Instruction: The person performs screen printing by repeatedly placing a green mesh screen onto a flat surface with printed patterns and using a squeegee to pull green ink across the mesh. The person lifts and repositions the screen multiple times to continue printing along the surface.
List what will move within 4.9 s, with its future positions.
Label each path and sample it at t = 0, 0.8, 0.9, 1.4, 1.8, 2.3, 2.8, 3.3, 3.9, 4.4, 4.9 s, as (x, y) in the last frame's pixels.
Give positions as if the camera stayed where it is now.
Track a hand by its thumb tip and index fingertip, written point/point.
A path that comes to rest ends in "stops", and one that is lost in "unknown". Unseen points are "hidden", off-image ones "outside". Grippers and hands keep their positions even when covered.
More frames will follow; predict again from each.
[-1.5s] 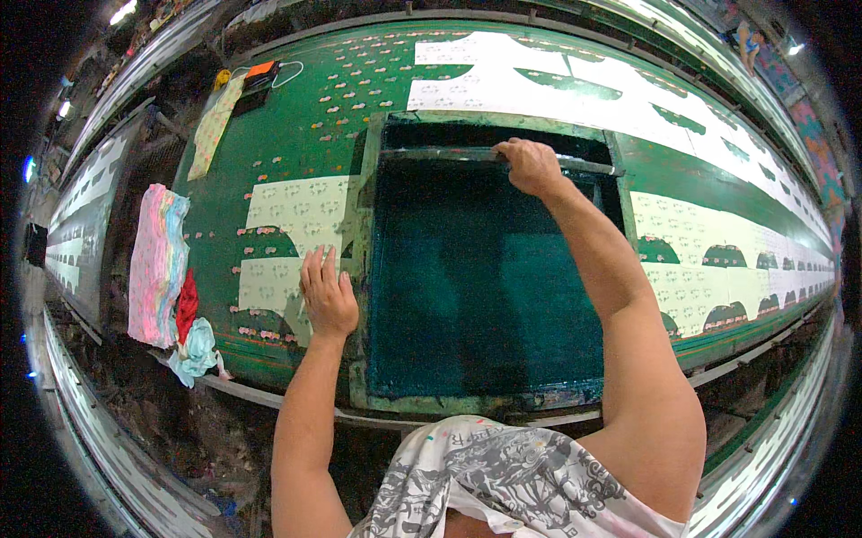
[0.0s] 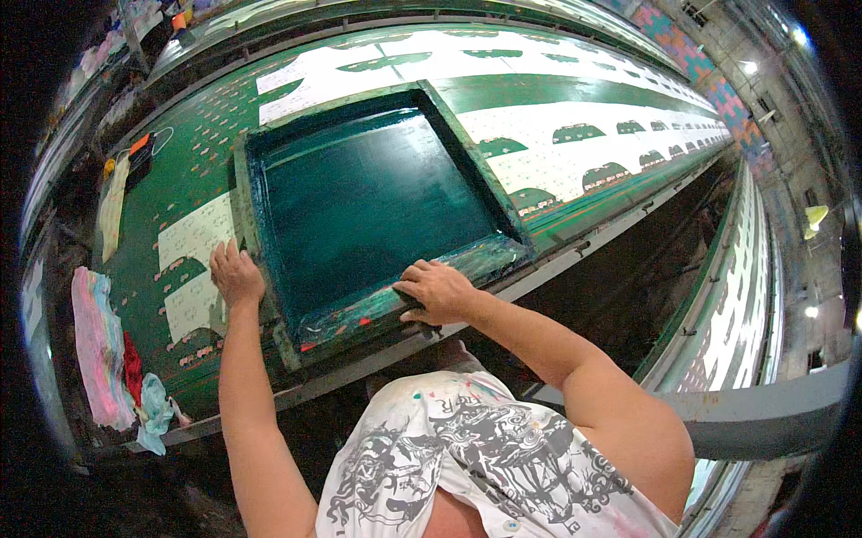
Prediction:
green mesh printing screen frame: (370, 213) (366, 210) (366, 210) (376, 203) (414, 170) (543, 139) (581, 140) (583, 137) (576, 150) stops
long paint-stained squeegee: (418, 293) (409, 307) (411, 304) (418, 306) (447, 277) (579, 203) (623, 192) (627, 190) (624, 193) (615, 183) (619, 193)
left hand: (241, 255)/(229, 240) (216, 286)/(217, 301) (218, 285)/(220, 304) (213, 286)/(220, 309) (210, 254)/(226, 283) (390, 145)/(410, 166) (506, 144)/(515, 159) (524, 149)/(520, 158) (513, 161)/(513, 178) (523, 143)/(509, 130) (531, 137)/(511, 127)
right hand: (404, 318)/(396, 287) (490, 206)/(484, 184) (496, 201)/(489, 184) (518, 176)/(496, 174) (544, 142)/(519, 138) (617, 123)/(598, 121) (645, 135)/(628, 133) (648, 138)/(633, 135) (633, 203)/(628, 191) (625, 184)/(615, 179) (629, 197)/(618, 185)

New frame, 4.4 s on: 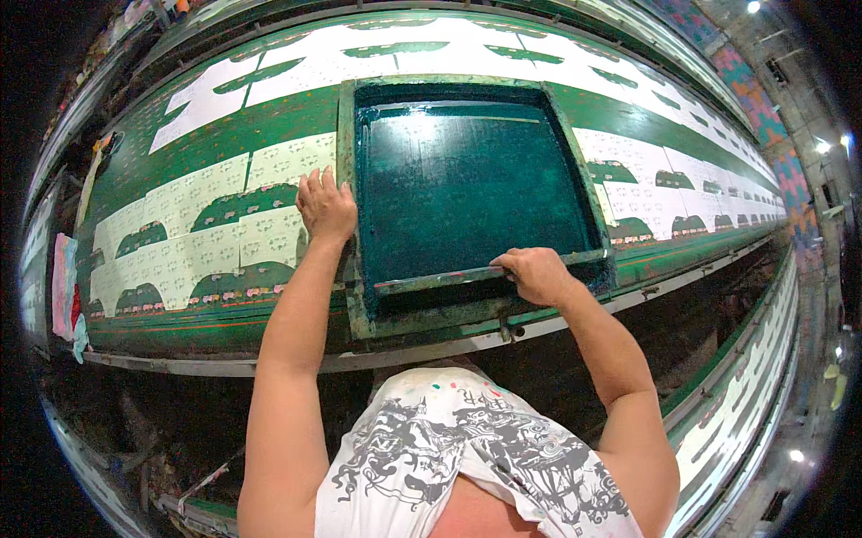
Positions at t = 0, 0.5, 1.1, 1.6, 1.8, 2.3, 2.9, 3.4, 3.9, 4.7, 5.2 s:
green mesh printing screen frame: (469, 191) (469, 191) (469, 191) (469, 191) (469, 191) (469, 191) (469, 191) (469, 191) (480, 192) (493, 186) (607, 174)
long paint-stained squeegee: (494, 272) (495, 291) (474, 175) (459, 108) (463, 111) (473, 158) (499, 278) (515, 289) (510, 292) (515, 292) (642, 249)
left hand: (346, 185)/(327, 168) (356, 178)/(332, 163) (354, 186)/(324, 172) (349, 194)/(317, 180) (348, 195)/(318, 180) (344, 188)/(317, 175) (344, 177)/(317, 166) (312, 189)/(285, 187) (302, 206)/(291, 231) (274, 206)/(282, 234) (426, 141)/(453, 169)
right hand: (515, 279)/(498, 266) (515, 302)/(492, 279) (485, 181)/(465, 165) (469, 116)/(456, 109) (470, 118)/(459, 111) (482, 162)/(469, 156) (503, 285)/(494, 273) (539, 288)/(537, 266) (594, 215)/(589, 195) (611, 197)/(596, 185) (682, 175)/(665, 166)

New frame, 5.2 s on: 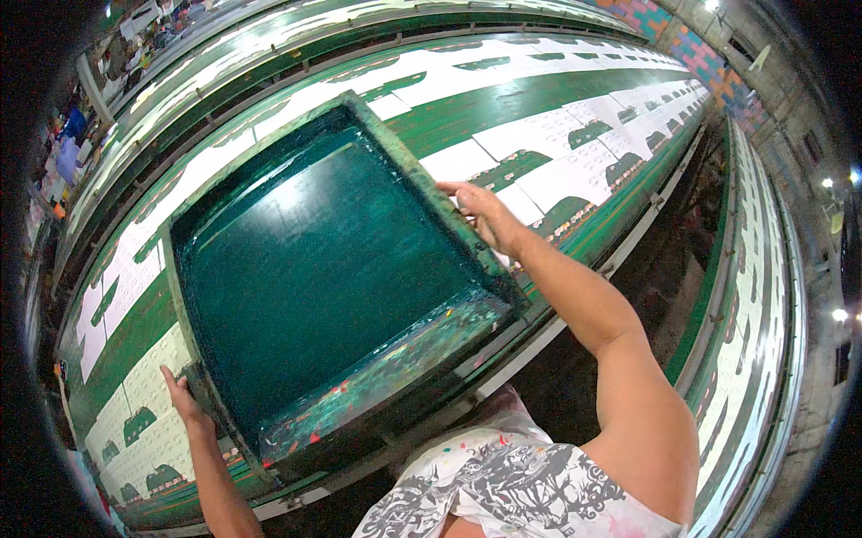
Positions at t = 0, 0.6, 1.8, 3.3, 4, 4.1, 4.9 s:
green mesh printing screen frame: (330, 280) (483, 194) (500, 197) stops
long paint-stained squeegee: (391, 381) (569, 259) (582, 249) (522, 200) (456, 128) (458, 130) (494, 171)
left hand: (163, 365)/(198, 369) (317, 278)/(351, 284) (379, 259)/(395, 275) (405, 245)/(371, 258) (407, 261)/(373, 273) (406, 263)/(373, 273) (407, 249)/(374, 259)
right hand: (456, 192)/(436, 188) (588, 148)/(569, 146) (596, 241)/(586, 224) (527, 205)/(510, 197) (464, 132)/(448, 130) (464, 133)/(449, 131) (501, 175)/(487, 170)

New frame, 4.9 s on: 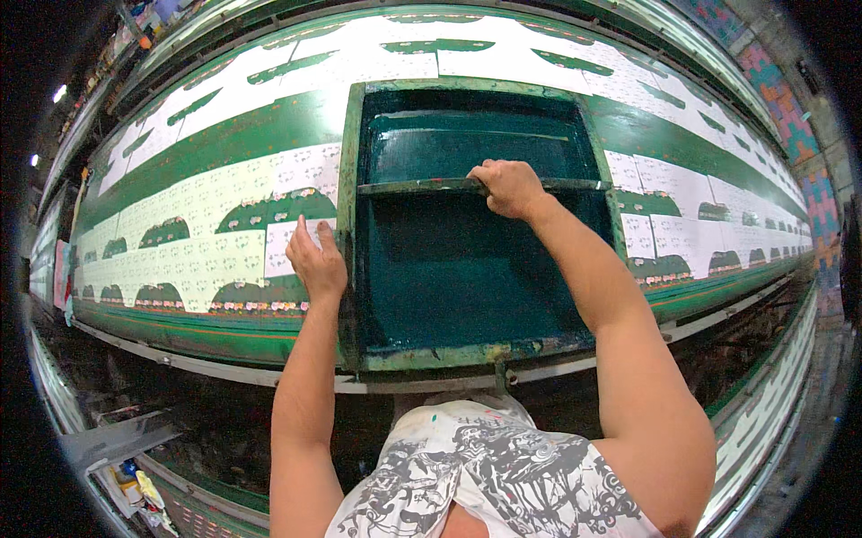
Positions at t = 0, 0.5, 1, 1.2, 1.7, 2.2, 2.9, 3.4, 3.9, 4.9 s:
long paint-stained squeegee: (482, 186) (496, 293) (499, 319) (504, 314) (497, 271) (406, 211) (414, 213) (478, 142) (484, 155) (509, 334)
left hand: (323, 224)/(300, 217) (326, 212)/(303, 209) (301, 211)/(281, 215) (304, 220)/(281, 219) (310, 230)/(287, 226) (316, 231)/(294, 224) (321, 230)/(298, 223) (310, 234)/(290, 227) (313, 232)/(292, 224) (309, 221)/(306, 220)
right hand: (490, 193)/(476, 179) (503, 302)/(487, 286) (477, 338)/(478, 315) (493, 324)/(491, 312) (511, 276)/(495, 271) (409, 215)/(395, 221) (421, 216)/(409, 219) (490, 149)/(481, 142) (496, 163)/(485, 152) (506, 350)/(507, 320)

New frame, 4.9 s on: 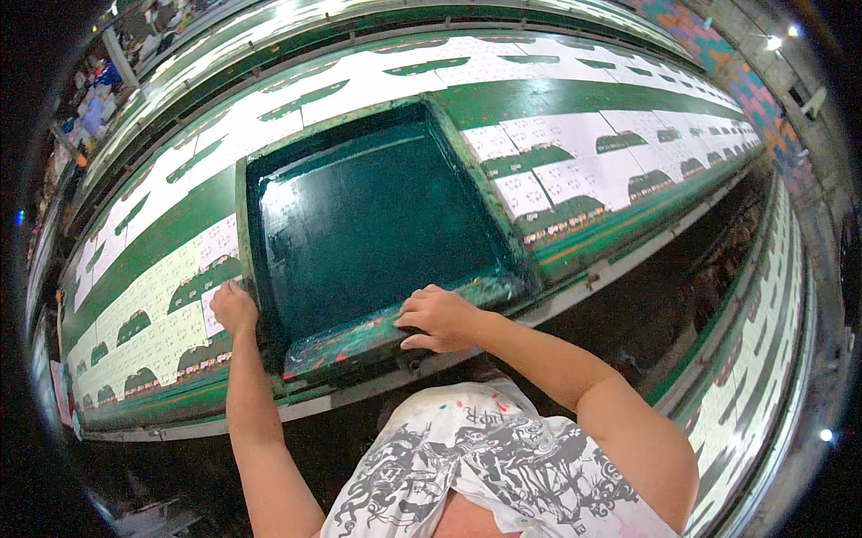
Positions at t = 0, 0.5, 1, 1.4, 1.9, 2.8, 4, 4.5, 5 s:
green mesh printing screen frame: (377, 235) (368, 238) (377, 239) (386, 221) (533, 170) (597, 156) (607, 161) stops
long paint-stained squeegee: (407, 327) (407, 331) (413, 331) (425, 324) (592, 228) (649, 220) (646, 200) (645, 206) (598, 138)
left hand: (232, 283)/(232, 283) (225, 285)/(225, 300) (227, 286)/(233, 313) (205, 284)/(221, 307) (382, 171)/(408, 196) (542, 165)/(546, 193) (550, 158)/(525, 164) (548, 162)/(526, 166) (550, 171)/(527, 175)
right hand: (409, 343)/(401, 315) (492, 217)/(488, 192) (520, 197)/(506, 190) (527, 170)/(509, 164) (631, 134)/(614, 131) (673, 151)/(661, 144) (656, 203)/(645, 199) (653, 208)/(641, 199) (601, 140)/(590, 133)

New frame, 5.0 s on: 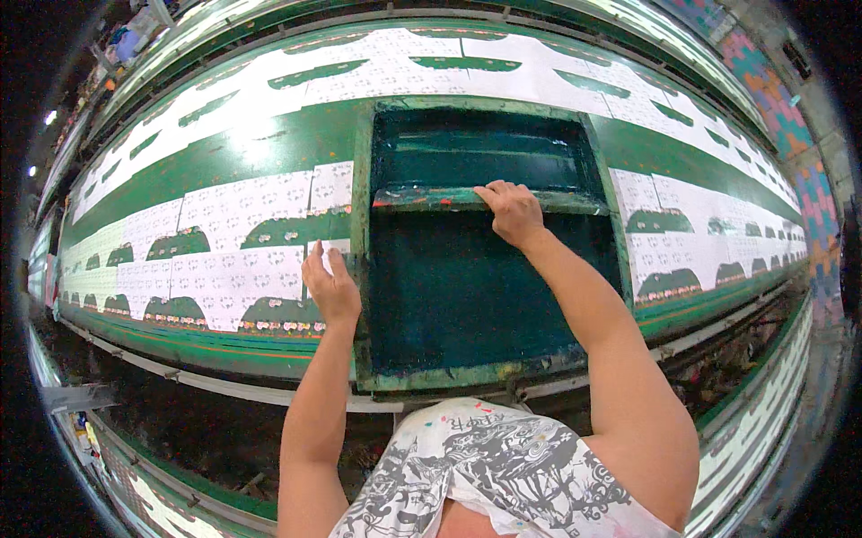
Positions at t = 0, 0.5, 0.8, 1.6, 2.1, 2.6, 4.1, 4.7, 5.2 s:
green mesh printing screen frame: (488, 239) (488, 239) (488, 239) (488, 239) (488, 239) (490, 244) (222, 224) (192, 247) (191, 251)
long paint-stained squeegee: (490, 200) (484, 142) (487, 152) (512, 328) (506, 351) (500, 350) (188, 328) (181, 336) (181, 346)
left hand: (332, 249)/(318, 243) (324, 258)/(309, 253) (324, 257)/(309, 251) (345, 233)/(330, 226) (343, 231)/(335, 236) (337, 235)/(339, 258) (138, 217)/(156, 232) (122, 246)/(132, 254) (119, 258)/(130, 263)
right hand: (498, 205)/(479, 190) (491, 147)/(477, 136) (492, 156)/(482, 148) (514, 332)/(500, 319) (560, 323)/(566, 306) (656, 307)/(642, 295) (397, 325)/(399, 262) (248, 325)/(250, 308) (250, 338)/(255, 320)

